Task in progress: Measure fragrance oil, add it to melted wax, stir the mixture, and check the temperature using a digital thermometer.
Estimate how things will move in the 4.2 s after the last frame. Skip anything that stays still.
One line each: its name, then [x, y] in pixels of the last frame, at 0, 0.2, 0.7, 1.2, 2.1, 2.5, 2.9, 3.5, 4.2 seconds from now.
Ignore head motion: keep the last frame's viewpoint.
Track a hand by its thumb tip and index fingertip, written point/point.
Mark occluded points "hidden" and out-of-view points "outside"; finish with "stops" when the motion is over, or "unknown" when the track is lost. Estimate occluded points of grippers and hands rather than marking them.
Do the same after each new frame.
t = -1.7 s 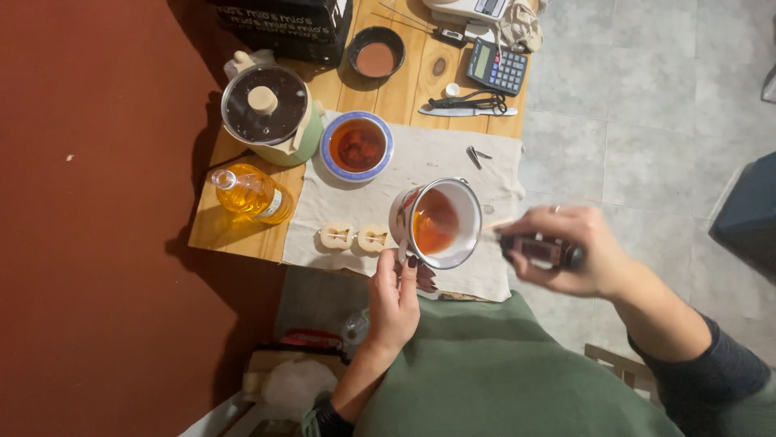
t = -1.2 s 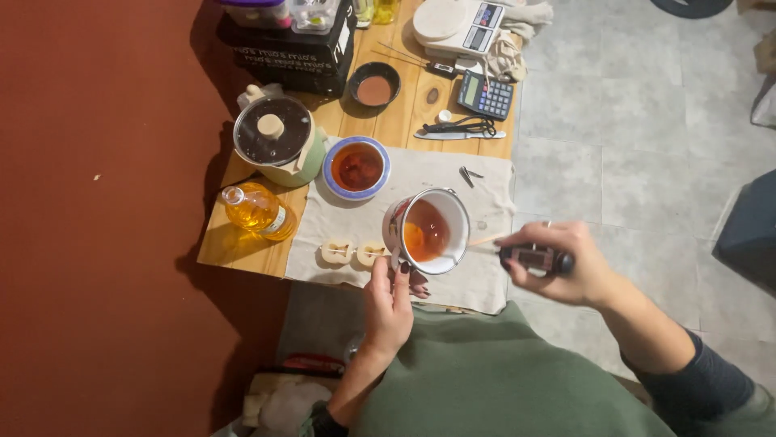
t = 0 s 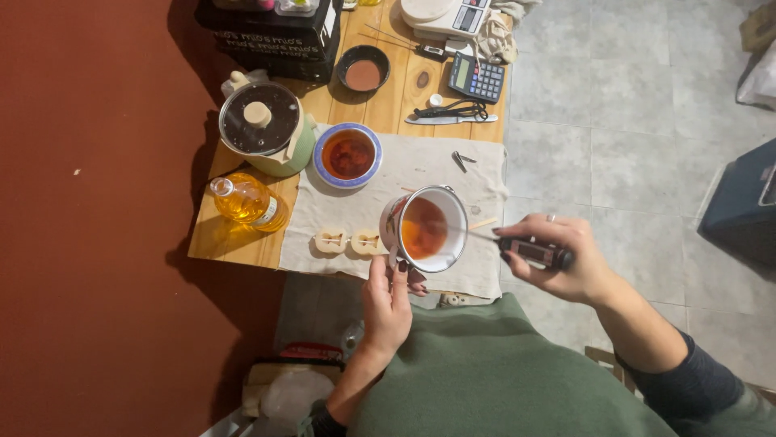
black digital probe thermometer: [527, 250] [528, 250] [522, 254] [519, 259] [577, 225] [564, 228] [526, 241] [520, 263] [537, 252]
right hand: [510, 259]/[499, 238] [510, 261]/[498, 239] [508, 258]/[495, 238] [508, 256]/[494, 237] [548, 238]/[537, 218] [540, 232]/[532, 212] [505, 259]/[489, 237] [507, 267]/[492, 245] [516, 263]/[503, 241]

